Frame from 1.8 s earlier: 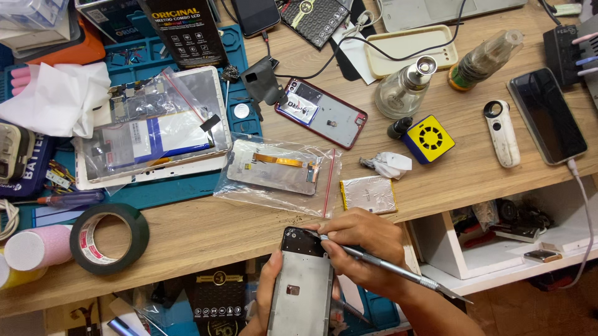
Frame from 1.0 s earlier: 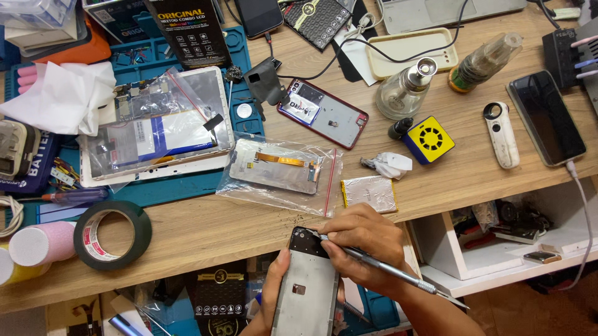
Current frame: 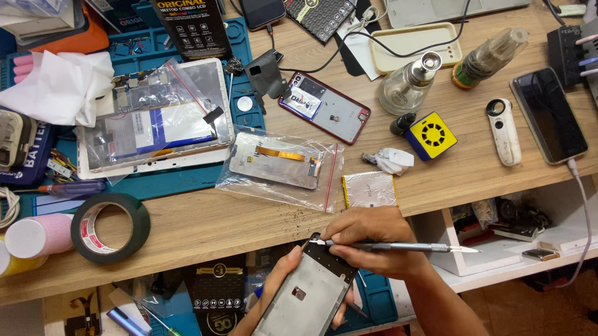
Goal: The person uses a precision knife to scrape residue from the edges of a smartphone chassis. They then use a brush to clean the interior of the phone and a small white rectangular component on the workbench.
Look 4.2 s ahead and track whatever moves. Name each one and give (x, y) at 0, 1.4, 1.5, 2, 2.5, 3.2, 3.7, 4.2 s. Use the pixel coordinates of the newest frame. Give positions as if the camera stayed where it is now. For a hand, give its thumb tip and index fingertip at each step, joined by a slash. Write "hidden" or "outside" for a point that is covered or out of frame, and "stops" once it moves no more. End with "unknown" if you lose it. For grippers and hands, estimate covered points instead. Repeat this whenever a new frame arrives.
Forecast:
smartphone chassis with gray plate: (306, 294) (312, 289) (312, 289) (310, 290) (312, 291) (307, 291) (292, 286) (299, 273)
metal precision knife: (394, 245) (416, 271) (416, 271) (423, 276) (430, 279) (428, 282) (415, 274) (409, 266)
left hand: (297, 250)/(350, 284) (294, 251)/(341, 242) (296, 254)/(340, 243) (293, 251)/(336, 243) (293, 253)/(339, 245) (286, 258)/(319, 238) (265, 250)/(308, 227) (261, 255)/(285, 214)
right hand: (332, 255)/(335, 252) (343, 245)/(351, 257) (344, 245)/(352, 257) (349, 247)/(361, 261) (357, 249)/(365, 265) (355, 252)/(364, 262) (349, 252)/(354, 248) (346, 248)/(351, 240)

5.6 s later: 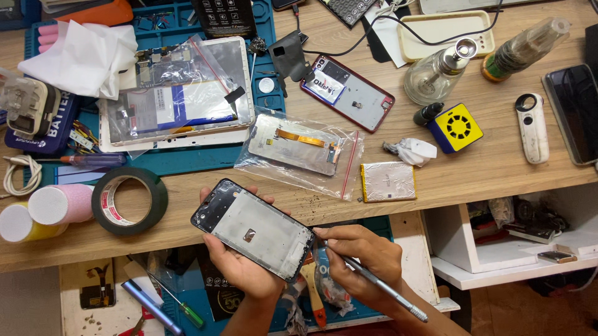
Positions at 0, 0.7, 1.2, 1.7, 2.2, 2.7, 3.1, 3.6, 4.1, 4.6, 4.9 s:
smartphone chassis with gray plate: (253, 230) (257, 232) (257, 232) (257, 232) (264, 233) (286, 242) (307, 252) (320, 256) (290, 243) (303, 250) (320, 257)
metal precision knife: (377, 281) (375, 295) (373, 297) (373, 298) (365, 301) (361, 294) (362, 283) (369, 278) (378, 303) (379, 298) (375, 276)
left hand: (207, 240)/(208, 195) (210, 239)/(214, 194) (211, 239)/(215, 196) (212, 239)/(216, 196) (220, 239)/(224, 197) (246, 245)/(254, 200) (267, 257)/(277, 209) (281, 258)/(297, 212) (253, 246)/(261, 199) (266, 252)/(273, 204) (284, 257)/(295, 209)
right hand: (326, 252)/(329, 252) (330, 262)/(333, 261) (327, 266)/(331, 259) (328, 264)/(333, 262) (321, 262)/(324, 255) (318, 251)/(319, 247) (320, 239)/(322, 238) (327, 231)/(332, 231) (333, 259)/(338, 264) (331, 253)/(335, 254) (331, 233)/(333, 234)

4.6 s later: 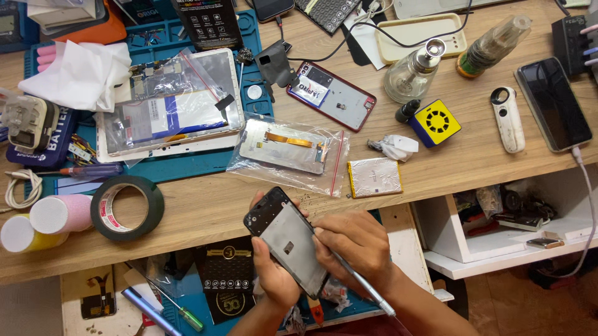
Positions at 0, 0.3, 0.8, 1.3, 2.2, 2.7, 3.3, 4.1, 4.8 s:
smartphone chassis with gray plate: (291, 242) (307, 248) (313, 252) (305, 252) (277, 237) (321, 234) (360, 176) (350, 193) (326, 225)
metal precision knife: (361, 280) (357, 260) (361, 259) (382, 238) (424, 228) (427, 215) (413, 197) (455, 207) (420, 201)
left hand: (255, 244)/(262, 201) (272, 249)/(283, 205) (273, 247)/(290, 208) (267, 229)/(292, 199) (237, 222)/(259, 188) (286, 206)/(309, 171) (339, 142)/(366, 131) (327, 156)/(359, 140) (301, 190)/(325, 163)
right hand: (315, 241)/(319, 242) (314, 222)/(316, 223) (318, 223)/(318, 217) (333, 218)/(334, 209) (375, 208)/(385, 201) (408, 190)/(410, 185) (400, 176)/(396, 172) (405, 196)/(405, 183) (365, 186)/(361, 178)

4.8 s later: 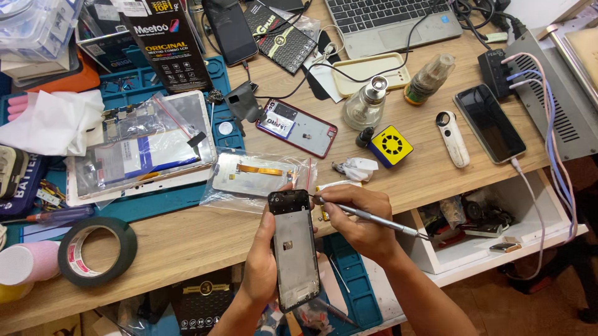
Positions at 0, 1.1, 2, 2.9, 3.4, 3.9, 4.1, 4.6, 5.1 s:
smartphone chassis with gray plate: (294, 249) (272, 249) (246, 235) (225, 272) (223, 290) (222, 290) (228, 289) (238, 277) (230, 280)
metal precision knife: (376, 218) (369, 249) (357, 277) (353, 273) (351, 280) (351, 277) (354, 273) (361, 279) (349, 288)
left hand: (268, 217)/(291, 190) (244, 221)/(269, 192) (207, 218)/(232, 181) (194, 323)/(173, 259) outside/(159, 284) outside/(196, 253) outside/(199, 251) (291, 309)/(220, 254) (284, 307)/(215, 259)
right hand: (326, 209)/(322, 202) (309, 245)/(307, 242) (301, 268)/(295, 267) (302, 264)/(302, 267) (296, 264)/(297, 266) (294, 264)/(294, 266) (299, 260)/(299, 261) (307, 258)/(303, 252) (301, 265)/(303, 261)

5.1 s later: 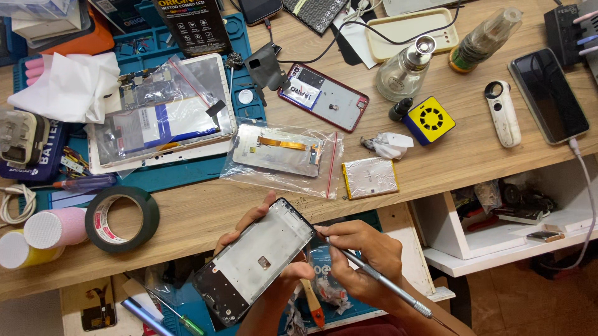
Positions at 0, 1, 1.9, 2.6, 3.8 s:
smartphone chassis with gray plate: (254, 260) (253, 266) (255, 270) (273, 272) (275, 257)
metal precision knife: (381, 278) (367, 294) (365, 290) (373, 287) (396, 272)
left hand: (309, 291)/(239, 239) (318, 286)/(272, 210) (316, 296)/(242, 245) (324, 310)/(266, 240) (289, 300)/(279, 229)
right hand: (328, 250)/(332, 247) (320, 257)/(325, 253) (317, 254)/(319, 248) (329, 247)/(327, 243) (334, 250)/(333, 247)

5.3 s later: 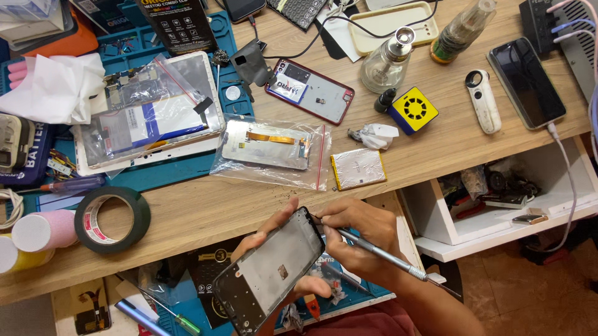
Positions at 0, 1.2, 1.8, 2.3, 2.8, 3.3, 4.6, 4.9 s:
smartphone chassis with gray plate: (270, 268) (245, 259) (300, 235) (304, 251) stops
metal precision knife: (383, 254) (407, 244) (380, 256) (384, 230) (375, 220) (364, 236) (367, 244) (371, 240)
left hand: (327, 303)/(263, 239) (289, 300)/(242, 227) (273, 201)/(341, 234) (283, 214)/(319, 189) (283, 214)/(320, 189) (286, 212)/(320, 187) (289, 214)/(325, 190) (289, 214)/(327, 190)
right hand: (325, 227)/(327, 228) (346, 236)/(341, 236) (337, 238)/(338, 232) (336, 218)/(334, 207) (329, 213)/(327, 201) (322, 221)/(318, 215) (323, 220)/(322, 221) (330, 219)/(326, 215)

